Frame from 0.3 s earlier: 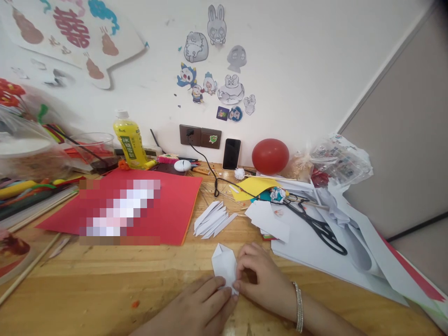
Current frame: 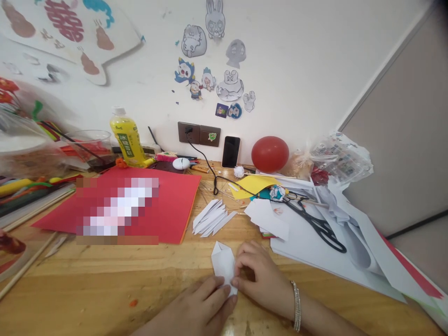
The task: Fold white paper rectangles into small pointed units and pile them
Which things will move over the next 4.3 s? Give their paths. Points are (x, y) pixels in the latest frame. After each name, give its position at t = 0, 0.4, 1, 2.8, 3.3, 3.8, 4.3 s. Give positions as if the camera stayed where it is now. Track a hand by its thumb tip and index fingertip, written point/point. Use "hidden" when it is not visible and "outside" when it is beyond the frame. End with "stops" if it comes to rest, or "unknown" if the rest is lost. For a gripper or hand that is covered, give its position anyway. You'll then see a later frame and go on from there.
white paper folded into a pointed unit: (224, 267) (224, 268) (224, 269) (240, 297) (240, 300) stops
right hand: (233, 284)/(237, 283) (232, 281)/(237, 281) (232, 279)/(237, 280) (241, 269)/(250, 274) (245, 277)/(246, 275) (236, 282)/(243, 274) (239, 281)/(240, 272)

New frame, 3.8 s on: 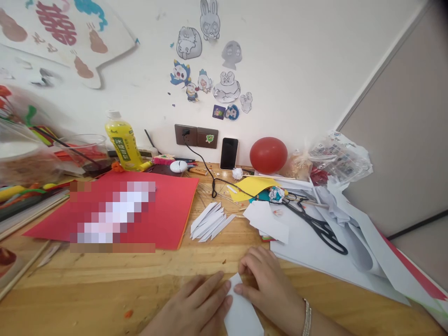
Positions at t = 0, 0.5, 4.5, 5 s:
right hand: (236, 288)/(243, 279) (240, 287)/(240, 277) (236, 285)/(234, 289) (237, 294)/(231, 299)

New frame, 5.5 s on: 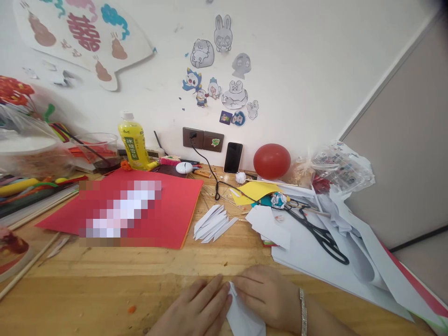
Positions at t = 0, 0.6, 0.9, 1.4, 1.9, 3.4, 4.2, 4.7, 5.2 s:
white paper folded into a pointed unit: (243, 314) (242, 315) (244, 312) (227, 276) (226, 274) (225, 270) (224, 269) stops
left hand: (218, 322)/(233, 300) (213, 315)/(235, 297) (213, 313)/(235, 295) unknown
right hand: (240, 293)/(232, 299) (248, 301)/(232, 299) (251, 290)/(243, 298) (242, 301)/(243, 296) (235, 288)/(237, 281) (241, 274)/(242, 282) (227, 277)/(231, 284) (245, 279)/(234, 283) (249, 282)/(237, 284)

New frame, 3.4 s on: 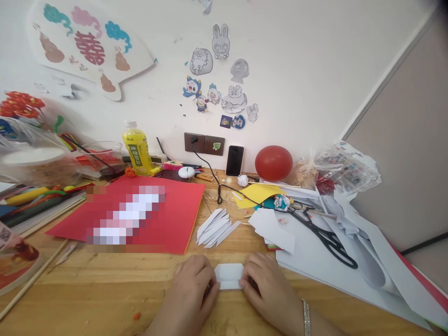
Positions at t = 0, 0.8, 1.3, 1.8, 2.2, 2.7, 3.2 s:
white paper folded into a pointed unit: (230, 275) (229, 274) (230, 274) (228, 271) (225, 285) (229, 280) (229, 280)
left hand: (211, 278)/(215, 291) (208, 274)/(218, 281) (211, 302)/(215, 293) (201, 294)/(212, 278) (212, 295)/(225, 271) (216, 287)/(222, 290) (210, 279)/(220, 289)
right hand: (246, 279)/(247, 287) (231, 282)/(236, 290) (250, 284)/(239, 288) (254, 288)/(242, 290) (233, 329)/(217, 319) (244, 281)/(245, 289) (245, 281)/(244, 291)

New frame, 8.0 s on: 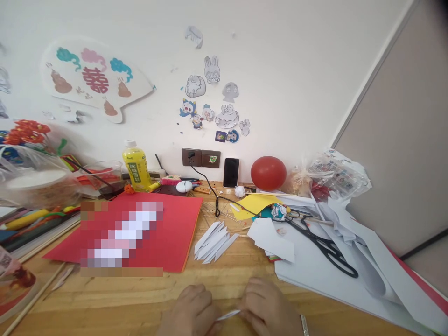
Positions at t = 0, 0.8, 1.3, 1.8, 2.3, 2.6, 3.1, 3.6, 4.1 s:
white paper folded into a pointed unit: (228, 315) (223, 264) (221, 245) hidden hidden hidden hidden hidden hidden
bunch of folded white paper units: (214, 243) (214, 243) (214, 235) (220, 232) (210, 225) (206, 229) (234, 254) (216, 232) (210, 213)
right hand: (241, 306)/(239, 317) (253, 277)/(238, 273) (254, 274)/(241, 272) (249, 274)/(238, 271) (249, 275)/(237, 273) (250, 276)/(238, 275) (257, 276)/(243, 271) (263, 271)/(250, 269) (261, 273)/(248, 271)

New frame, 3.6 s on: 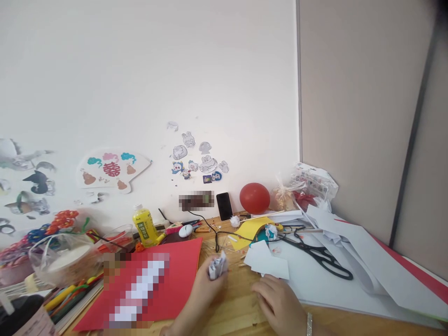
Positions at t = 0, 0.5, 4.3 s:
bunch of folded white paper units: (218, 267) (211, 250) (210, 269)
left hand: (230, 269)/(227, 263) (217, 250)/(214, 245) unknown
right hand: (264, 296)/(252, 296) (263, 298)/(252, 300) outside

